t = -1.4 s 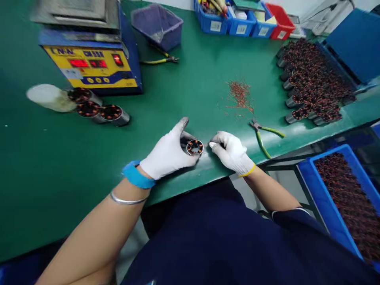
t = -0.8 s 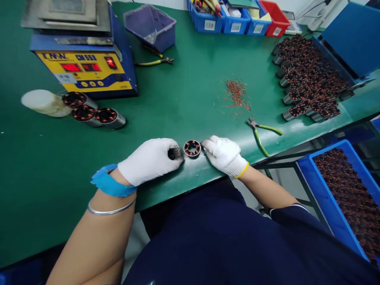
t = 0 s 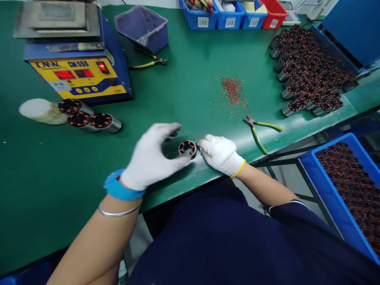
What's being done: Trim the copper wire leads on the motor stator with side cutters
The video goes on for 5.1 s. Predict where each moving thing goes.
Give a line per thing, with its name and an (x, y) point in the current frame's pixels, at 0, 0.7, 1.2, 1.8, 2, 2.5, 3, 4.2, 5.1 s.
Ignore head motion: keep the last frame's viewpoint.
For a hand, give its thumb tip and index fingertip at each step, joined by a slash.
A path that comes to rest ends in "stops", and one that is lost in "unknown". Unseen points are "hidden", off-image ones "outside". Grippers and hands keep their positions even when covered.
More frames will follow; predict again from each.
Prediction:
copper-wound motor stator: (188, 150) (187, 150) (193, 156) (197, 158) (196, 157) (189, 157) (186, 152) (185, 158) (179, 147)
left hand: (184, 150)/(179, 129) (193, 154)/(194, 142) (197, 155)/(199, 151) (197, 156)/(200, 153) (198, 159)/(199, 153) (188, 149)/(190, 152) (160, 144)/(174, 150) (190, 164)/(197, 148) (190, 153)/(183, 139)
right hand: (201, 149)/(199, 145) (202, 152)/(200, 148) (212, 154)/(214, 152) (201, 159)/(205, 160) (199, 159)/(203, 160) (200, 158)/(200, 161) (199, 154)/(200, 158) (197, 161)/(201, 164) (248, 137)/(253, 117)

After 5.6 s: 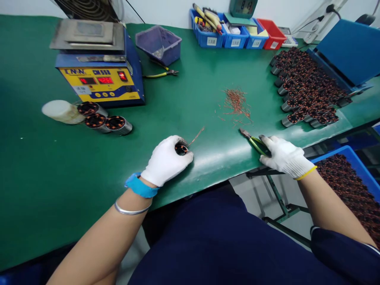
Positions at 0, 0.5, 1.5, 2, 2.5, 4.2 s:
copper-wound motor stator: (182, 149) (181, 150) (181, 148) (195, 148) (194, 151) (201, 145)
green-handled side cutters: (255, 142) (245, 137) (214, 158) (229, 146) (237, 147) (237, 147)
left hand: (190, 153)/(184, 148) (190, 148)/(186, 153) (194, 152)/(187, 146) (201, 154)/(194, 140) (200, 154)/(191, 146) (178, 142)/(172, 152)
right hand: (261, 156)/(261, 138) (243, 151)/(242, 128) (218, 169)/(206, 159) (230, 155)/(231, 142) (200, 151)/(196, 134) (201, 146)/(206, 135)

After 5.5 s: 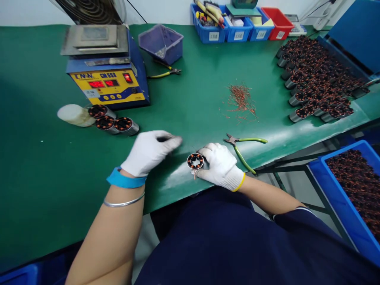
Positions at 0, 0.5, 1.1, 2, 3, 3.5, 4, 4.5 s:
green-handled side cutters: (240, 147) (240, 147) (240, 147) (243, 150) (234, 146) (215, 142) (214, 142) (204, 139)
left hand: (182, 141)/(178, 143) (193, 145)/(189, 144) (192, 158)/(185, 160) (196, 153)/(194, 133) (197, 155)/(191, 129) (196, 154)/(193, 127) stops
right hand: (193, 173)/(199, 155) (192, 172)/(202, 156) (231, 173)/(238, 131) (248, 170)/(246, 137) (246, 154)/(234, 135) (233, 150)/(216, 129) (229, 147)/(215, 136) (223, 139)/(206, 125)

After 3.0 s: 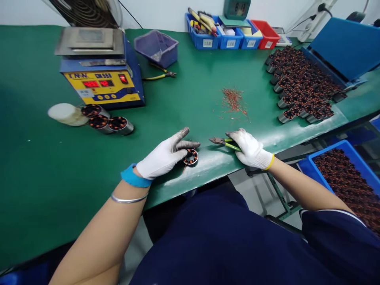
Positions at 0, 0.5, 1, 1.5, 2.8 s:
green-handled side cutters: (226, 143) (210, 139) (209, 140) (200, 136) (229, 140)
left hand: (192, 153)/(186, 129) (190, 152)/(188, 127) (190, 153)/(187, 126) (189, 152)/(186, 127) (184, 134)/(176, 118)
right hand: (239, 152)/(228, 134) (226, 148)/(210, 129) (222, 145)/(209, 135) (217, 138)/(201, 125) (199, 159)/(200, 155)

